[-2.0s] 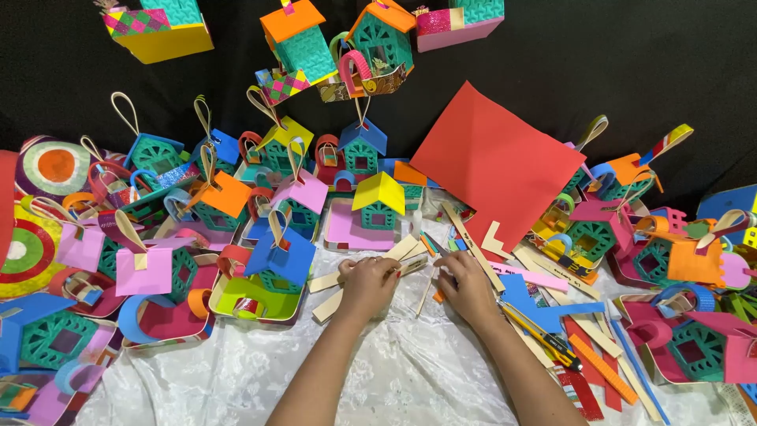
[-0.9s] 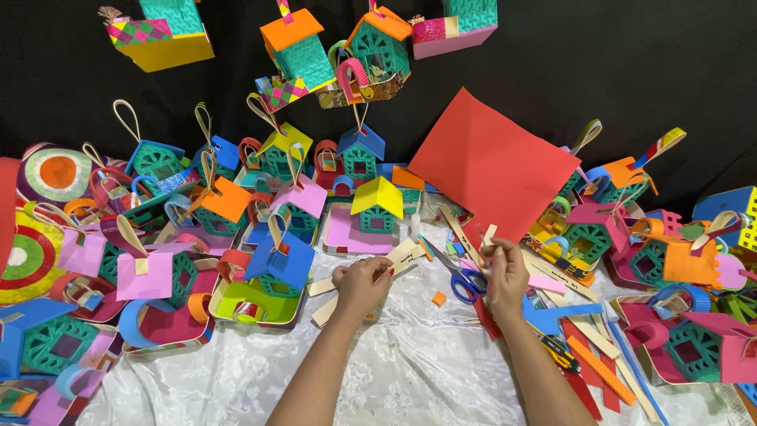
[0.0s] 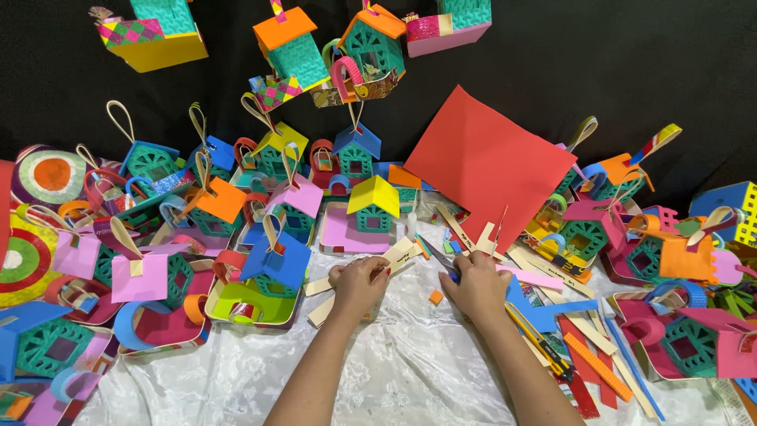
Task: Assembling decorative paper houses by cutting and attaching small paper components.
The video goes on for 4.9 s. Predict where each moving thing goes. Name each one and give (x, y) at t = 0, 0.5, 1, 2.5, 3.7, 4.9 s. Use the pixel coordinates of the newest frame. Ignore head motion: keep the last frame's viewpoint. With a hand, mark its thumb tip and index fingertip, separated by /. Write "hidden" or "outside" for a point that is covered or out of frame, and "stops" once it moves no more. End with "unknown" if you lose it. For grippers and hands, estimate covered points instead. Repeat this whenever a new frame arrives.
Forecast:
blue-handled scissors: (446, 265) (446, 266) (448, 294) stops
plain cream paper strip: (396, 266) (396, 266) (409, 278) (397, 259) (400, 260) (403, 267)
short cream paper piece with black print: hidden hidden hidden (417, 261) (421, 261) (418, 280)
left hand: (383, 275)/(388, 268) (384, 274)/(390, 266) (390, 284)/(401, 277) (394, 269)/(393, 259) (394, 271)/(394, 257) (398, 279)/(403, 265)
right hand: (444, 276)/(455, 266) (447, 271)/(459, 263) (435, 277)/(424, 273) (430, 267)/(427, 254) stops

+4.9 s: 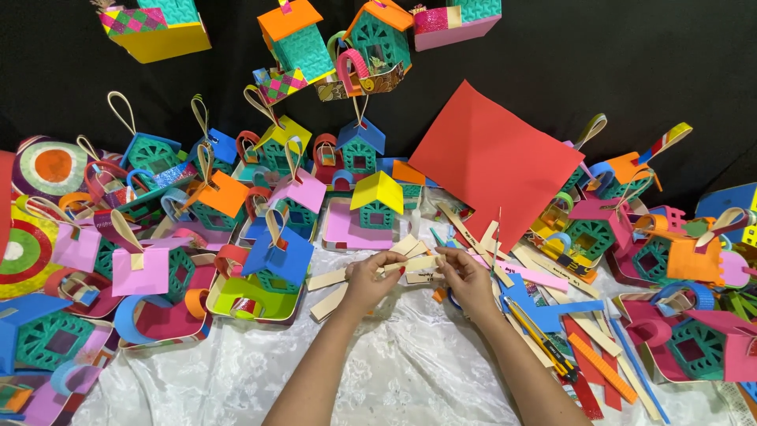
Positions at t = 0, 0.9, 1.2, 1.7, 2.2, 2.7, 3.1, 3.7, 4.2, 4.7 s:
plain cream paper strip: (407, 264) (408, 266) (407, 265) (407, 264) (409, 266) (409, 265) (413, 274) (417, 275) (416, 276) (407, 243)
short cream paper piece with black print: (421, 277) (422, 277) (420, 278) (421, 277) (419, 279) (419, 280) (424, 275) (426, 274) (424, 276) (426, 257)
left hand: (401, 276)/(406, 262) (400, 279)/(403, 259) (399, 277)/(402, 258) (400, 275)/(403, 260) (393, 273)/(398, 263) (392, 271)/(399, 261) (397, 281)/(408, 273) (401, 281)/(408, 276) (400, 281)/(407, 273) (400, 263)/(397, 245)
right hand: (438, 263)/(436, 249) (439, 263)/(434, 251) (438, 263)/(434, 251) (437, 263)/(433, 251) (437, 281)/(434, 272) (434, 283)/(433, 277) (434, 278)/(433, 269) (436, 275)/(435, 262) (438, 276)/(431, 272) (436, 265)/(432, 254)

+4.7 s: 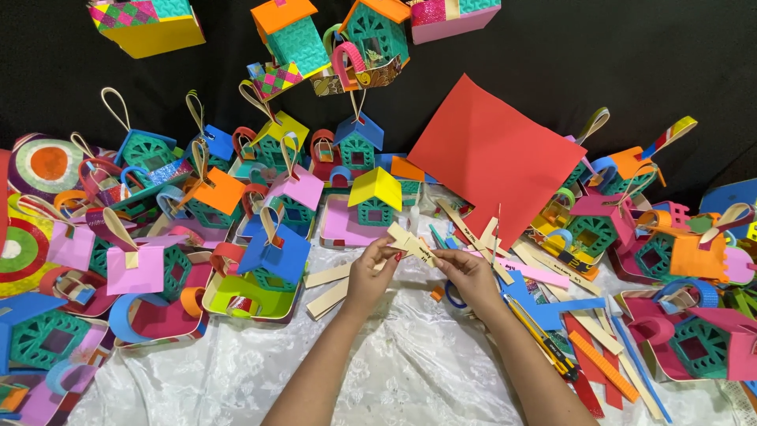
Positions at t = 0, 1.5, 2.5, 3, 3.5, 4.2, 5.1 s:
plain cream paper strip: (406, 240) (404, 261) (410, 248) stops
short cream paper piece with black print: (425, 254) (428, 258) (439, 254) (429, 282) stops
left hand: (399, 260)/(396, 242) (402, 273)/(405, 261) (396, 267)/(397, 254) stops
right hand: (435, 262)/(431, 251) (440, 259)/(439, 245) (457, 254)/(456, 243) (444, 268)/(437, 261) (432, 262)/(432, 251) (440, 262)/(440, 259) (451, 252)/(456, 247)

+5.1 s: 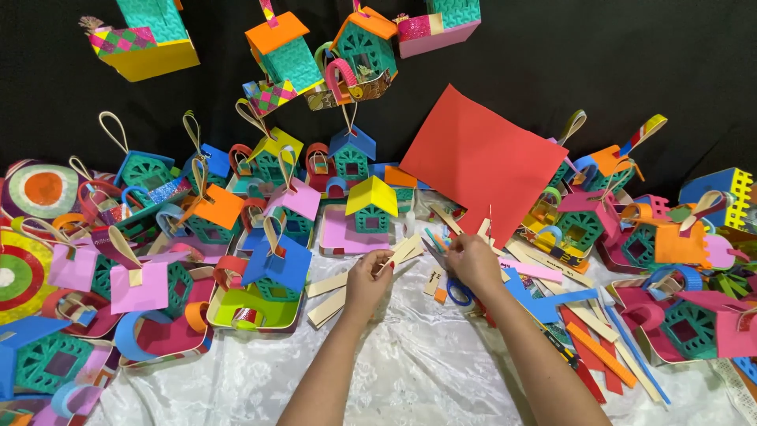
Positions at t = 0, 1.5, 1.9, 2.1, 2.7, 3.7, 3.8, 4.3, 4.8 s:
blue-handled scissors: (452, 278) (446, 257) (450, 246) (449, 245) (448, 255) (443, 262) (442, 262) (435, 271) (426, 275)
right hand: (446, 254)/(451, 250) (453, 278)/(447, 253) (435, 268)/(443, 247) (431, 268)/(434, 251) (430, 269)/(438, 248) (423, 277)/(432, 258) (423, 279)/(430, 261) (420, 291)/(421, 261) (414, 298)/(413, 267)

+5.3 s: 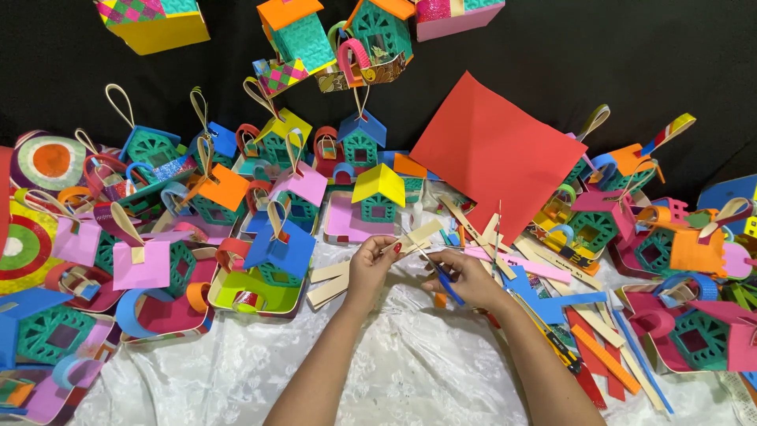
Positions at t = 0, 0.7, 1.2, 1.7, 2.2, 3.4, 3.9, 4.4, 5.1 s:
blue-handled scissors: (435, 269) (466, 250) (462, 252) (461, 249) (459, 250) (464, 249) (465, 243) (467, 247) (458, 245)
right hand: (421, 288)/(422, 262) (450, 259)/(465, 245) (442, 267)/(463, 242) (464, 270)/(463, 240) (461, 270)/(459, 239) (465, 265)/(469, 238) (452, 253)/(465, 241) (453, 256)/(468, 244) (457, 265)/(458, 244)

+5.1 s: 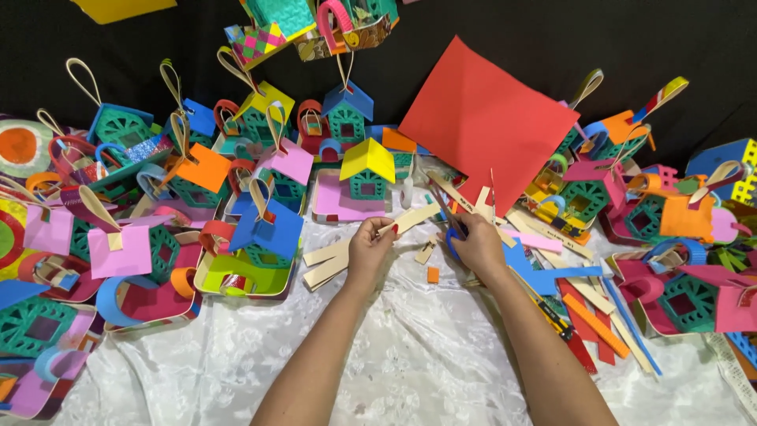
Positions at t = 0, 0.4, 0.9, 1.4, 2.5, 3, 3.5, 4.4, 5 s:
right hand: (449, 242)/(450, 220) (449, 240)/(449, 218) (454, 237)/(454, 218) (432, 228)/(444, 210) (438, 230)/(452, 212) (445, 230)/(455, 210) (441, 232)/(454, 211) (434, 232)/(449, 209) (433, 232)/(447, 210)

